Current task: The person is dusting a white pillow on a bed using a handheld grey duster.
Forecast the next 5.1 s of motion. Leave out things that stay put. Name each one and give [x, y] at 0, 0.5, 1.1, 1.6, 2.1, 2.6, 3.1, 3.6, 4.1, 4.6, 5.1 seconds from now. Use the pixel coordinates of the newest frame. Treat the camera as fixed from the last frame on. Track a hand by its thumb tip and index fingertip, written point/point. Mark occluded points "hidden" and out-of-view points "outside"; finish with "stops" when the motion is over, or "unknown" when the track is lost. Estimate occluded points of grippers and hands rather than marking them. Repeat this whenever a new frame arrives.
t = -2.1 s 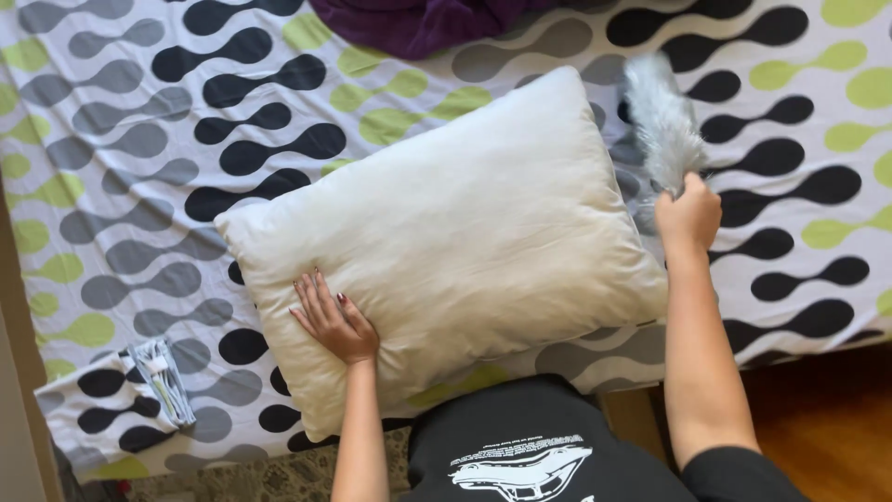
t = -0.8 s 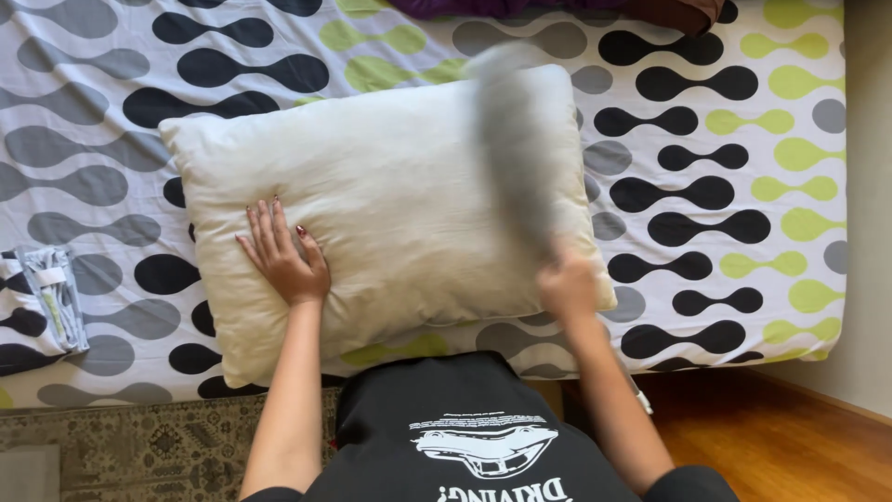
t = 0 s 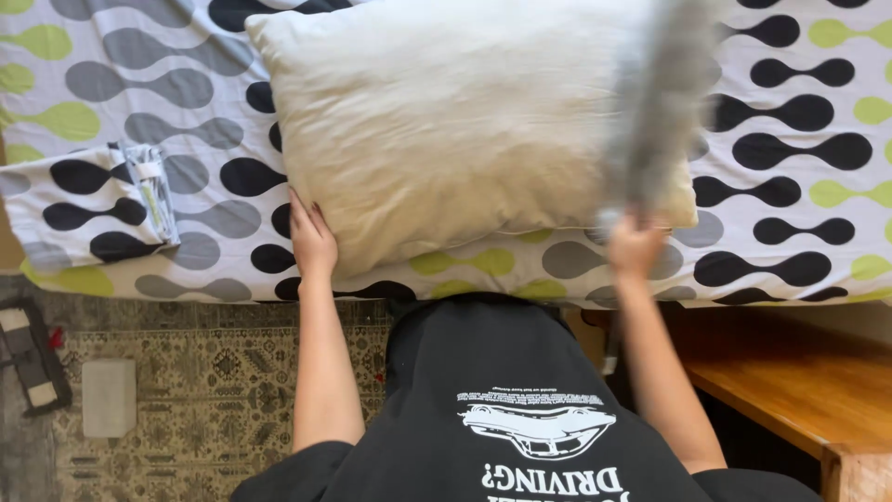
grey fluffy duster: [652, 128] [396, 244] [384, 283] [404, 312] [412, 304] [555, 167] [377, 237] [624, 204] [430, 222] [615, 225] [653, 283]
white pillow: [474, 119] [485, 119] [485, 119] [485, 119] [485, 119] [473, 122] [495, 116] [446, 121] [472, 136] [494, 139] [492, 141]
left hand: [313, 205]/[291, 187] [326, 288]/[321, 270] [312, 286]/[310, 273] [279, 258]/[283, 245] [298, 249]/[303, 237] [308, 231]/[322, 228] [336, 233]/[344, 240] [252, 165]/[277, 147] [262, 197]/[286, 176] [310, 238]/[327, 235] [307, 242]/[325, 241]
right hand: [630, 207]/[637, 194] [478, 279]/[453, 250] [464, 307]/[434, 283] [473, 331]/[442, 309] [480, 336]/[457, 306] [528, 219]/[537, 214] [434, 300]/[431, 275] [572, 277]/[592, 268] [484, 285]/[486, 262] [576, 292]/[568, 292] [615, 328]/[625, 323]

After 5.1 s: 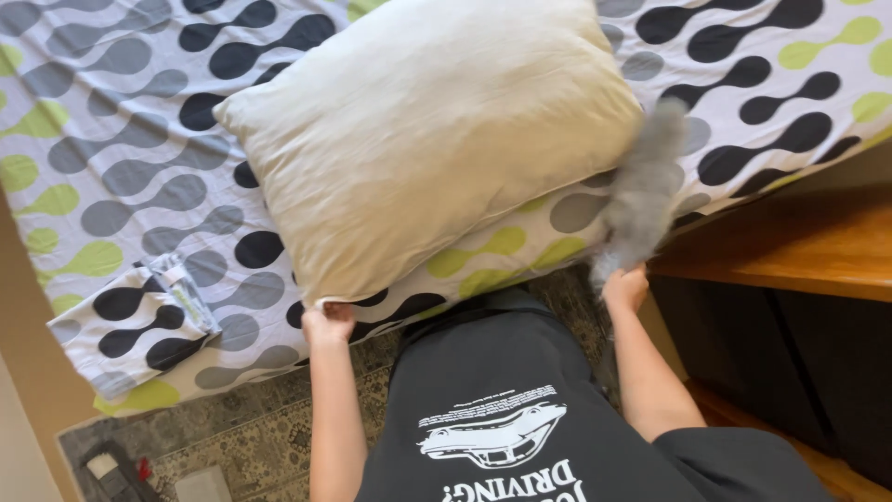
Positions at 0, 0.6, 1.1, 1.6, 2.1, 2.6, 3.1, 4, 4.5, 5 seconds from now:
grey fluffy duster: [640, 209] [483, 194] [636, 126] [603, 120] [470, 113] [428, 7] [354, 11] [256, 152] [222, 154] [261, 127]
white pillow: [432, 137] [431, 112] stops
left hand: [305, 294]/[321, 287] [406, 192]/[354, 181] [426, 206]/[363, 190] [426, 211]/[364, 196] [426, 212]/[362, 198] [430, 227]/[373, 203] [433, 255]/[400, 216] [417, 266]/[412, 223] [425, 271]/[417, 223] [517, 288]/[502, 251]
right hand: [621, 265]/[630, 258] [555, 254]/[549, 222] [620, 190]/[618, 193] [626, 189]/[629, 182] [529, 183]/[520, 165] [451, 116]/[452, 84] [400, 95]/[395, 65] [328, 160]/[297, 141] [298, 178]/[279, 169] [349, 179]/[325, 160]

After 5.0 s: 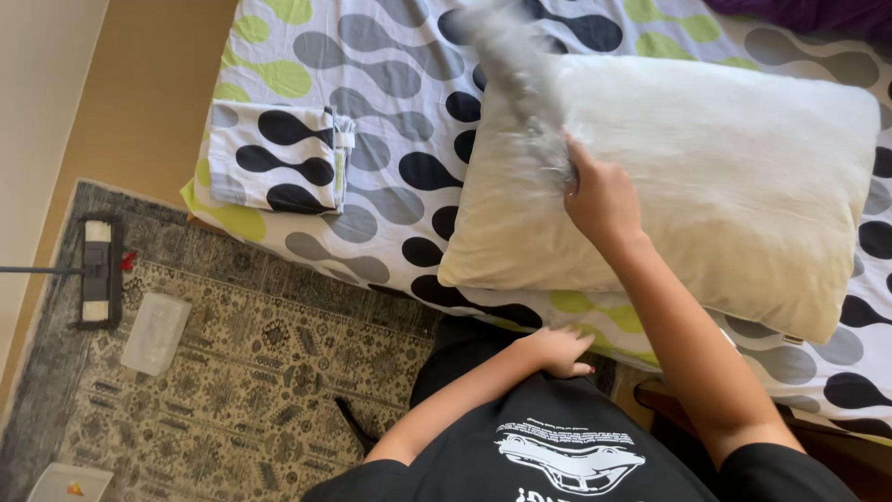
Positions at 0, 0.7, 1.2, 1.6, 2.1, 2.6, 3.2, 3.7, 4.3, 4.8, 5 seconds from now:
grey fluffy duster: [530, 95] [483, 315] [454, 298] [841, 326] [610, 185] [781, 116] outside [803, 198] [844, 210] stops
white pillow: [669, 188] [669, 188] [669, 188] [669, 188] [669, 188] [669, 188] [669, 188] [669, 188] [617, 175] [603, 182] [621, 183]
left hand: [589, 367]/[594, 326] [591, 390]/[599, 383] [594, 338]/[611, 328] [595, 216]/[604, 208] [586, 217]/[589, 167] [601, 231]/[579, 191] [607, 223]/[585, 179] [608, 182]/[588, 130] [462, 135]/[399, 147] [446, 145]/[424, 159] [441, 139]/[435, 153]
right hand: [563, 191]/[553, 160] [539, 317]/[504, 293] [533, 318]/[529, 310] [820, 339]/[817, 331] [683, 238]/[676, 222] [779, 212]/[773, 203] outside [767, 259]/[816, 249] [788, 247]/[772, 254] [761, 253]/[748, 272] [773, 269]/[755, 293]

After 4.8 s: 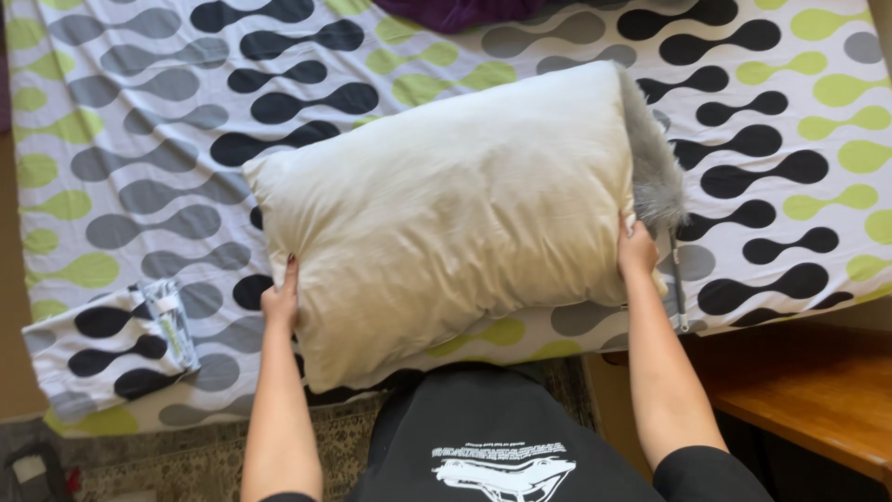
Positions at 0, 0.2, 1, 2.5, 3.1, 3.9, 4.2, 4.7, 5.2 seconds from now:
white pillow: [449, 223] [464, 217] [404, 335] [195, 407] [91, 449] [1, 222] outside outside outside
left hand: [294, 259]/[292, 272] [292, 253]/[305, 258] [219, 410]/[244, 413] outside outside outside outside outside outside
right hand: [622, 212]/[626, 230] [632, 226]/[635, 250] [598, 288]/[598, 303] [300, 230]/[328, 246] [184, 247]/[226, 264] [141, 113]/[177, 136] [93, 42]/[130, 59] outside/[103, 5] outside

